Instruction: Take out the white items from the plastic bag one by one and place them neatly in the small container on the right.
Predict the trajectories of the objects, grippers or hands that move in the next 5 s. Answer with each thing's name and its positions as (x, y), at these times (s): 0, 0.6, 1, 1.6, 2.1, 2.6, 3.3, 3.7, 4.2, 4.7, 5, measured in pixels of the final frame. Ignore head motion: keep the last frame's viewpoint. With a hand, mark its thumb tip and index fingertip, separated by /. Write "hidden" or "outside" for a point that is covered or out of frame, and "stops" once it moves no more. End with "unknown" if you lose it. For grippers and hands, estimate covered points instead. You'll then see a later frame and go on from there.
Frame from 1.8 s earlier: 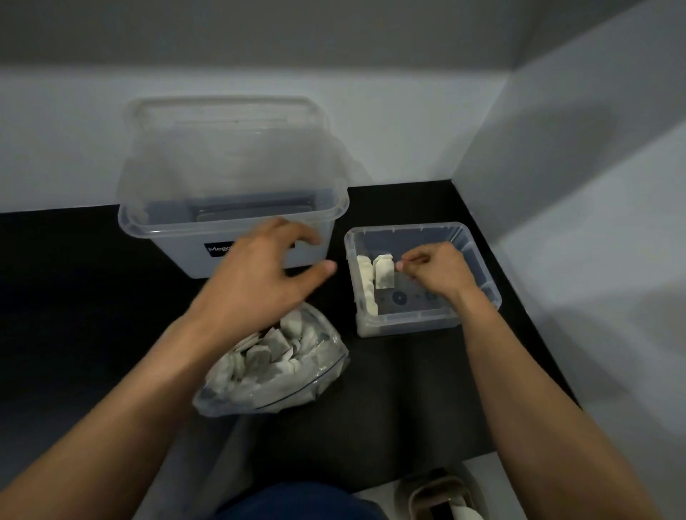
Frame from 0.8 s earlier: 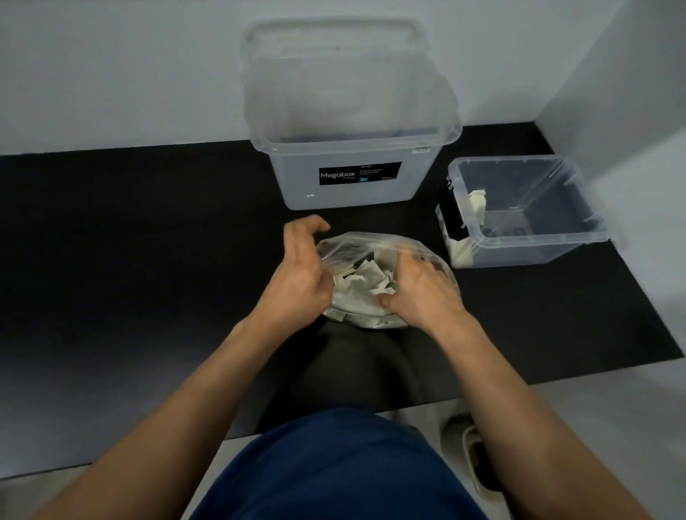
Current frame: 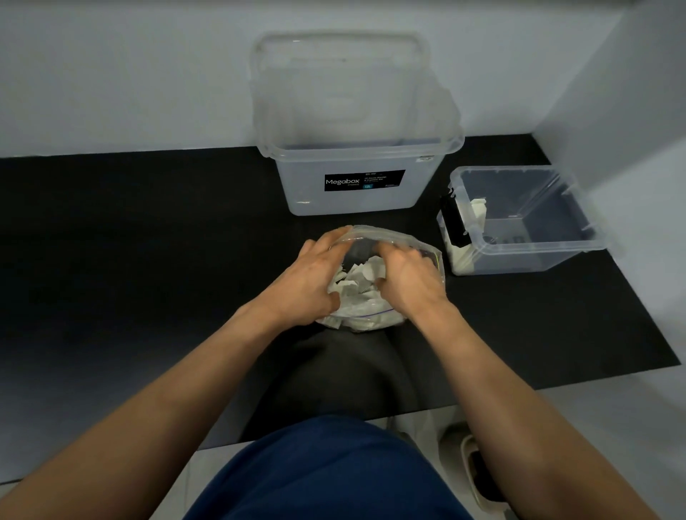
clear plastic zip bag: (375, 278) (375, 277) (403, 282) (452, 272) (450, 268) (445, 270) (431, 277) (425, 273) (426, 277) (437, 270) (445, 270)
white tea bag: hidden (364, 271) (441, 236) (492, 217) (479, 223) (483, 223) (489, 221) stops
white tea bag: hidden hidden hidden hidden hidden hidden hidden (420, 268) (431, 250) (501, 207) (522, 193)
left hand: (333, 297)/(358, 231) (340, 286)/(354, 233) (369, 292)/(378, 241) (407, 286)/(420, 231) (403, 277)/(416, 223) (394, 283)/(409, 227) (390, 289)/(407, 233) (405, 279)/(405, 226) (415, 269)/(412, 269) (404, 262)/(403, 226) (411, 260)/(405, 223)
right hand: (382, 276)/(376, 252) (377, 261)/(373, 260) (465, 233)/(456, 219) (506, 206)/(500, 205) (488, 215)/(485, 212) (500, 206)/(498, 197) (411, 285)/(404, 277) (437, 264)/(427, 268) (436, 262)/(435, 247) (517, 205)/(511, 192) (531, 186)/(525, 185)

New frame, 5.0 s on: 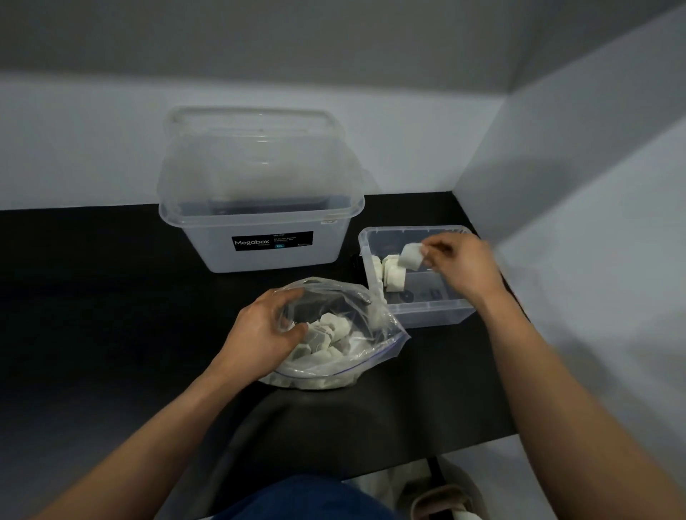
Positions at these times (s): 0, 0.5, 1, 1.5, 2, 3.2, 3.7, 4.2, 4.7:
clear plastic zip bag: (332, 335) (334, 332) (332, 334) (325, 346) (317, 349) (319, 346) (338, 338) stops
white tea bag: (411, 256) (398, 285) (396, 284) (396, 284) (396, 284) (396, 284) (396, 284) hidden hidden
white tea bag: hidden hidden hidden hidden hidden (320, 328) (419, 252) (395, 289) (399, 289)
left hand: (305, 323)/(303, 286) (306, 325)/(304, 287) (285, 335)/(304, 291) (288, 350)/(309, 301) (290, 352)/(307, 303) (311, 338)/(311, 332) (318, 323)/(316, 288) (314, 321)/(310, 287) (296, 324)/(311, 289)
right hand: (423, 248)/(420, 247) (404, 276)/(402, 275) (401, 252)/(400, 247) (333, 336)/(331, 337) (321, 342)/(317, 340) (331, 317)/(325, 310) (434, 245)/(432, 242) (403, 282)/(401, 282) (414, 261)/(411, 256)

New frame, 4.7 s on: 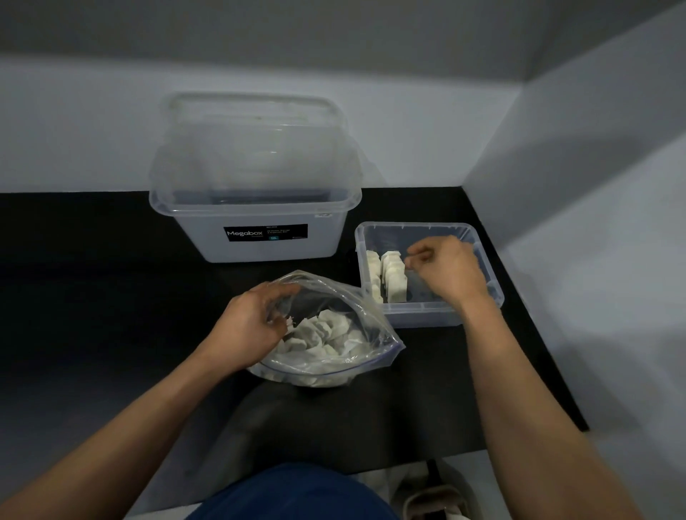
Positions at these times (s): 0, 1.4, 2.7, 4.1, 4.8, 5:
clear plastic zip bag: (325, 330) (307, 342) (309, 343) (323, 339) (330, 334) (331, 334)
white tea bag: hidden (311, 344) (345, 314) (413, 247) (395, 292) (395, 291)
white tea bag: hidden (293, 338) (305, 316) (314, 310) (321, 300) (321, 302)
left hand: (282, 319)/(300, 284) (306, 349)/(309, 321) (308, 322)/(305, 320) (313, 319)/(312, 316) (317, 311)/(316, 311) (317, 313)/(317, 310)
right hand: (411, 259)/(409, 253) (318, 338)/(311, 330) (366, 306)/(358, 292) (435, 236)/(431, 237) (409, 286)/(406, 287) (409, 285)/(406, 285)

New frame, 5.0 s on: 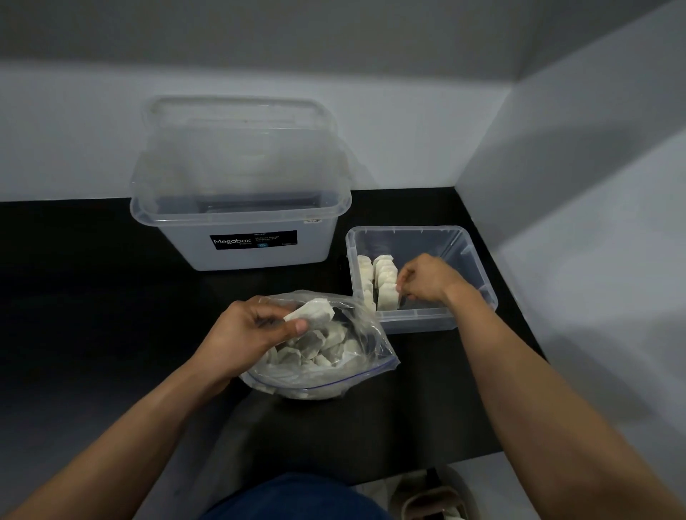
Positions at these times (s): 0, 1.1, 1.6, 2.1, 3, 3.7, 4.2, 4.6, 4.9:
clear plastic zip bag: (322, 346) (312, 360) (315, 344) (315, 340) (308, 341) (290, 344) (283, 355) (292, 349) (306, 354)
white tea bag: (311, 314) (309, 346) (397, 255) (391, 302) (384, 300) stops
white tea bag: hidden hidden hidden hidden hidden hidden (298, 335) (325, 302) (379, 278)
white tea bag: hidden hidden hidden hidden hidden hidden (277, 344) (287, 318) (294, 318)
left hand: (307, 325)/(306, 321) (307, 359)/(310, 352) (287, 338)/(282, 293) (289, 337)/(285, 293) (264, 353)/(283, 293) (260, 356)/(272, 294) (277, 355)/(288, 341) (281, 335)/(285, 323) (290, 337)/(294, 322)
right hand: (402, 290)/(399, 290) (316, 328)/(314, 324) (420, 249)/(415, 245) (405, 303)/(401, 306) (300, 340)/(291, 342) (286, 344)/(286, 337) (298, 336)/(290, 328) (333, 308)/(330, 296) (390, 281)/(386, 267)

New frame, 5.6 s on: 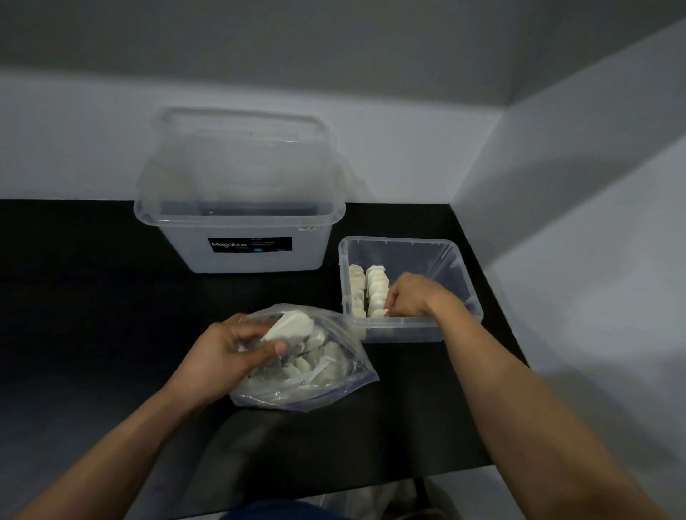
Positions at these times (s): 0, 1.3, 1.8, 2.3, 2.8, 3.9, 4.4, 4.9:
clear plastic zip bag: (307, 359) (277, 358) (292, 349) (302, 347) (303, 344) (301, 346) (288, 357) (295, 343)
white tea bag: (288, 329) (261, 329) (313, 309) (408, 269) (397, 279) (398, 296) stops
white tea bag: hidden hidden (281, 307) (288, 305) (284, 304) (287, 305) (287, 315) (420, 258)
left hand: (284, 347)/(290, 333) (278, 345)/(283, 334) (275, 310)/(281, 314) (279, 308)/(287, 311) (276, 307)/(284, 311) (279, 311)/(288, 312) (280, 321)/(292, 313) (274, 323)/(275, 295)
right hand: (386, 316)/(388, 314) (293, 327)/(297, 322) (354, 309)/(358, 303) (425, 265)/(418, 262) (409, 276)/(406, 276) (405, 256)/(402, 258) (300, 320)/(296, 316) (433, 260)/(432, 261)

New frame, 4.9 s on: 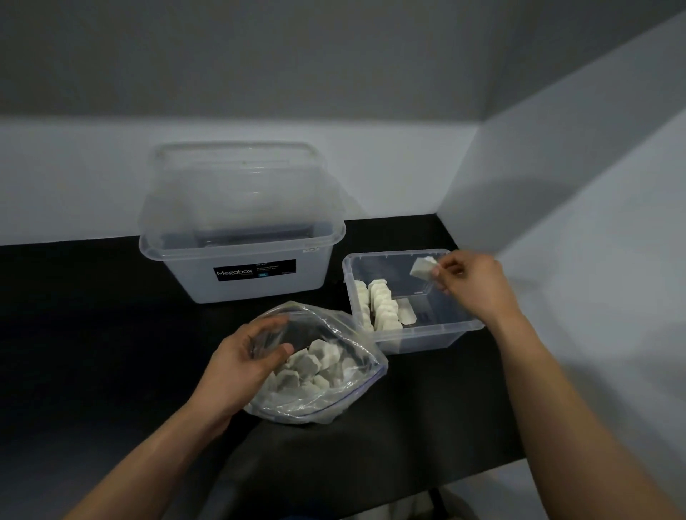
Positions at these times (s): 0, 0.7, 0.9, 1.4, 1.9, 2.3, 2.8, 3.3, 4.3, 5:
white tea bag: (406, 312) (406, 312) (406, 312) (406, 312) (406, 312) (406, 312) (406, 312) (412, 312) (414, 295) (406, 287)
white tea bag: (423, 268) (403, 287) (402, 286) (403, 288) (402, 294) (404, 293) (404, 291) stops
right hand: (435, 269)/(434, 271) (416, 284)/(414, 293) (413, 284)/(414, 294) (415, 285)/(416, 294) (410, 312)/(418, 312) (419, 290)/(413, 289) (409, 287)/(419, 286) (422, 325)/(417, 326) (417, 298)/(409, 296) (408, 285)/(419, 284)

